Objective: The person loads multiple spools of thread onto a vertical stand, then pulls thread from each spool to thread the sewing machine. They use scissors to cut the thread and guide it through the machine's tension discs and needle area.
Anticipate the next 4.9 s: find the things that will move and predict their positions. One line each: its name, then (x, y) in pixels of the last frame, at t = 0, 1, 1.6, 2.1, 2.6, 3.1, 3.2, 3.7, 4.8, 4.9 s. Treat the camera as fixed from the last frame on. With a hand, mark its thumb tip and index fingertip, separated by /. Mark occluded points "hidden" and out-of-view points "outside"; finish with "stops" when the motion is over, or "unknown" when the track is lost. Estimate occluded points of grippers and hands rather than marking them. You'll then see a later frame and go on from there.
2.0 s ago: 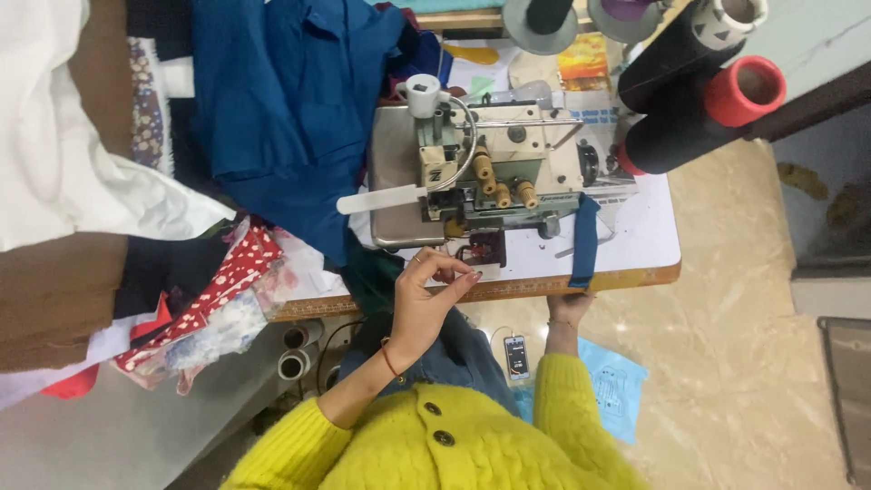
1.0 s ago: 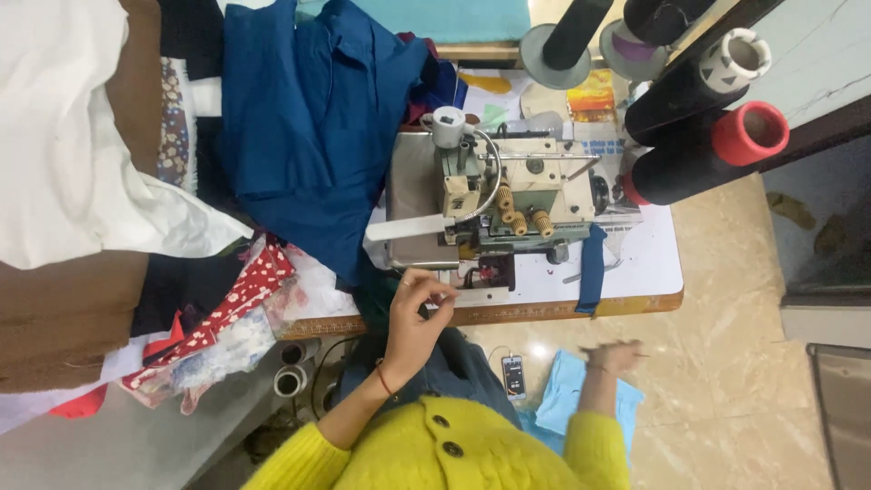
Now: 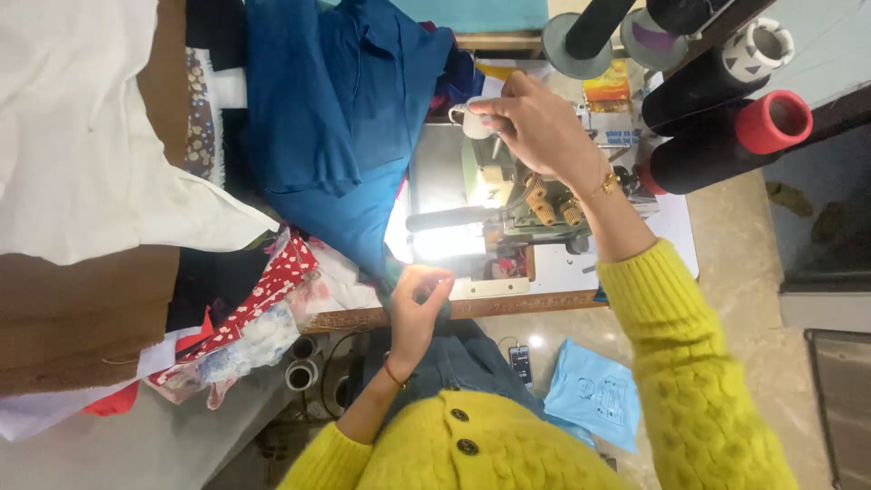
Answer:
left hand: (450, 284)/(450, 279) (444, 251)/(428, 241) (445, 254)/(434, 234) (436, 245)/(436, 236) (455, 242)/(432, 225) (457, 246)/(428, 231) (455, 245)/(428, 232) (446, 245)/(429, 251) (457, 244)/(448, 253) (453, 245)/(452, 253)
right hand: (487, 119)/(475, 106) (447, 256)/(455, 253) (449, 253)/(465, 255) (446, 255)/(454, 254) (458, 250)/(472, 257) (455, 251)/(468, 256) (456, 252)/(469, 256) (458, 252)/(469, 258) (470, 246)/(472, 270) (471, 246)/(472, 271)

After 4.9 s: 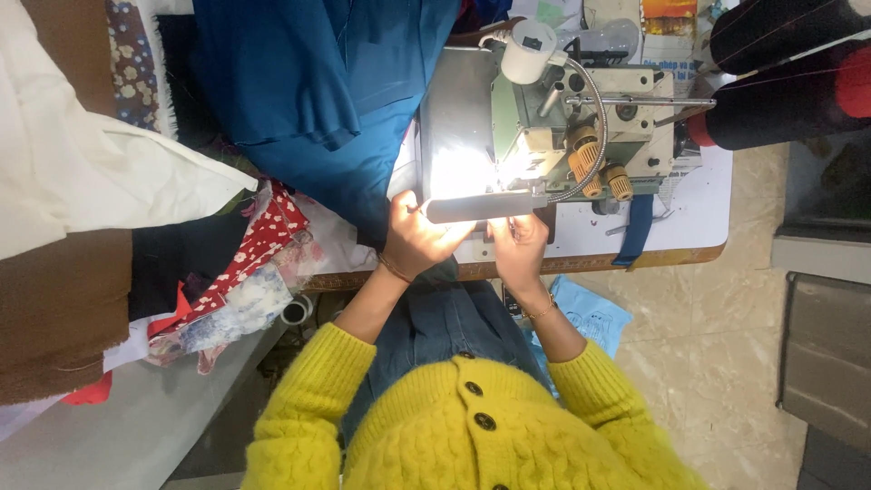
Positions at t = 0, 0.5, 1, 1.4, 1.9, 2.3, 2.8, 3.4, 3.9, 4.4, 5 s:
thin metal tweezers: hidden hidden hidden (566, 259) (627, 301) (680, 329) (717, 336) (789, 340) (797, 343) (782, 338) (779, 344)
left hand: (477, 208)/(473, 216) (475, 210)/(488, 216) (490, 224)/(480, 219) (526, 245)/(518, 239) (582, 294)/(569, 294) (618, 326)/(611, 328) (680, 349)/(670, 349) (720, 336)/(707, 329) (723, 336)/(710, 330) (728, 337)/(712, 331) (739, 354)/(724, 346)
right hand: (492, 209)/(490, 237) (495, 210)/(490, 237) (502, 215)/(496, 237) (535, 248)/(532, 236) (583, 299)/(586, 293) (636, 335)/(640, 331) (681, 350)/(684, 347) (734, 343)/(745, 340) (740, 347)/(753, 343) (727, 343)/(742, 336) (735, 358)/(750, 354)

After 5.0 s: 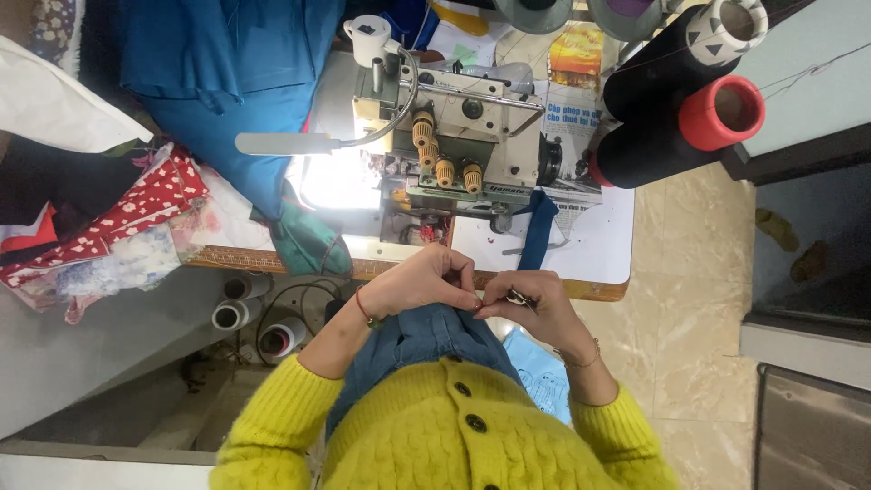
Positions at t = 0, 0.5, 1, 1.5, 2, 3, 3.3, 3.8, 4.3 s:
thin metal tweezers: (519, 298) (525, 295) (528, 292) (441, 238) (362, 233) (288, 232) (288, 235) (297, 242) (295, 245)
left hand: (482, 306)/(474, 298) (484, 293)/(475, 288) (487, 291)/(477, 286) (421, 228)/(413, 238) (333, 218)/(325, 230) (232, 193)/(223, 204) (235, 190)/(226, 200) (237, 191)/(228, 202) (244, 196)/(234, 202)
right hand: (480, 310)/(489, 305) (478, 301)/(488, 291) (485, 298)/(495, 292) (445, 254)/(438, 224) (348, 248)/(340, 214) (252, 221)/(253, 195) (250, 219)/(248, 197) (260, 221)/(257, 200) (256, 225)/(262, 204)

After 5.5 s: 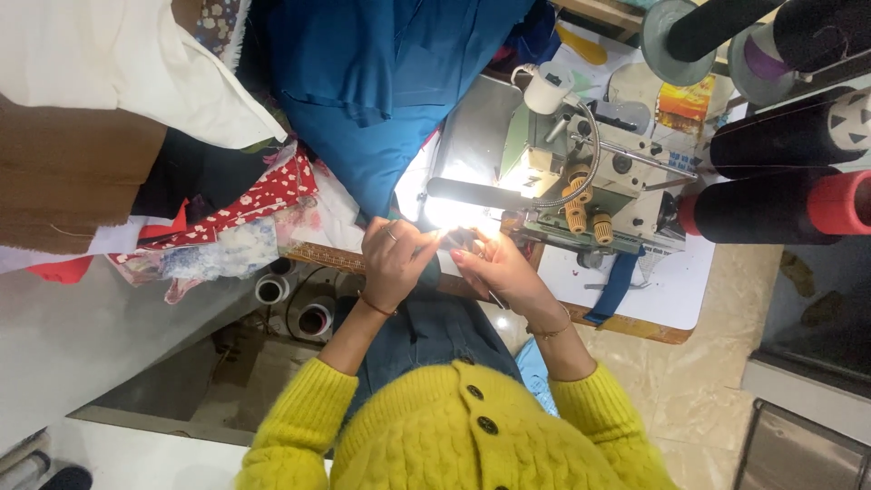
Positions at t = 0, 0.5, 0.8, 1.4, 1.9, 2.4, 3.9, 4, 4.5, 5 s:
thin metal tweezers: (486, 282) (484, 279) (481, 272) (496, 254) (502, 263) (637, 274) hidden hidden hidden hidden
left hand: (443, 226)/(435, 235) (440, 228)/(434, 236) (447, 228)/(433, 239) (458, 237)/(443, 247) (468, 250)/(456, 253) (426, 246)/(417, 253) (463, 120)/(496, 131) (479, 140)/(518, 142) (547, 188)/(522, 141) (522, 180)/(520, 149)
right hand: (455, 252)/(447, 237) (454, 250)/(448, 238) (460, 242)/(455, 229) (457, 247)/(465, 257) (460, 255)/(463, 247) (626, 262)/(629, 269) (604, 56)/(596, 61) (589, 55)/(581, 57) (591, 52)/(580, 44) (592, 56)/(588, 56)

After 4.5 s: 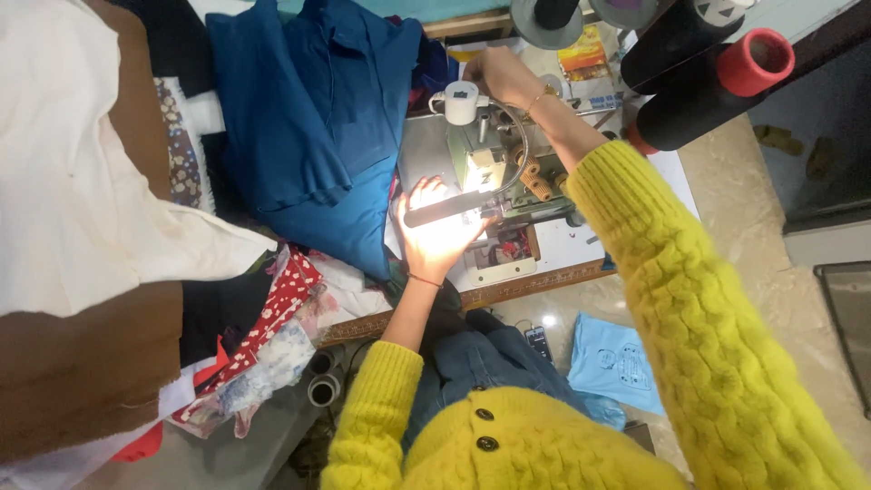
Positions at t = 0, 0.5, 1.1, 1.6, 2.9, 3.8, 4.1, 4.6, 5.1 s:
black sewing machine handwheel: (609, 164) (609, 164) (609, 164) (612, 157) (615, 138) (614, 153) stops
left hand: (490, 217)/(455, 187) (467, 221)/(455, 195) (430, 210)/(418, 187) (456, 211)/(454, 196) (439, 212)/(436, 204) (439, 235)/(425, 211) (435, 228)/(426, 207) (444, 225)/(437, 215) (454, 225)/(454, 216)
right hand: (477, 86)/(466, 84) (476, 95)/(473, 95) (652, 155)/(663, 131) (620, 149)/(618, 149) (617, 138)/(621, 131) (621, 125)/(616, 143) (621, 148)/(609, 149) (623, 144)/(612, 164) (625, 143)/(613, 164)

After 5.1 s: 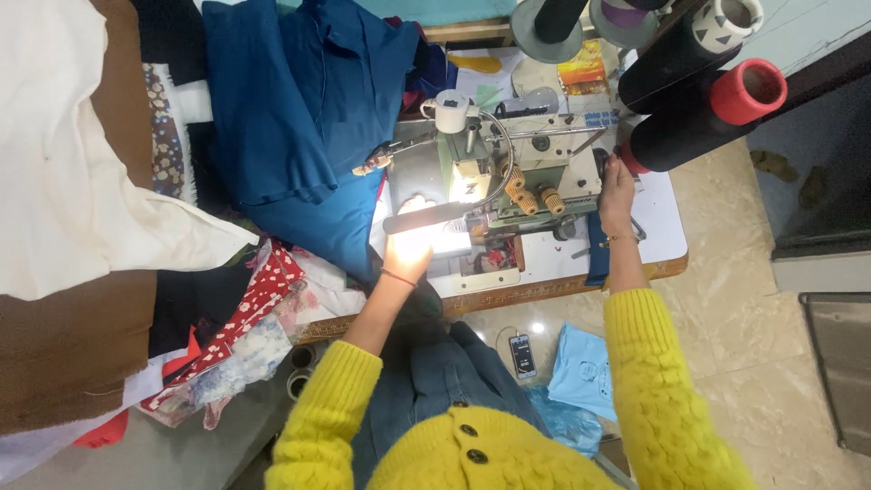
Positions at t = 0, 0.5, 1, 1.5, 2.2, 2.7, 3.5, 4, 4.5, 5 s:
metal scissors: hidden hidden hidden hidden hidden hidden (616, 207) (609, 203) (648, 205) (464, 255)
left hand: (443, 225)/(443, 217) (433, 231)/(433, 228) (448, 222)/(443, 220) (438, 211)/(430, 208) (445, 208)/(431, 205) (432, 204)/(424, 199) (431, 218)/(424, 237) (397, 237)/(393, 227) (399, 246)/(390, 251) (397, 249)/(390, 250)
right hand: (615, 155)/(602, 175) (612, 152)/(600, 172) (618, 152)/(603, 169) (601, 137)/(596, 155) (601, 152)/(590, 163) (606, 145)/(597, 160) (626, 222)/(633, 215) (605, 220)/(617, 217) (649, 213)/(648, 211) (463, 270)/(477, 261)

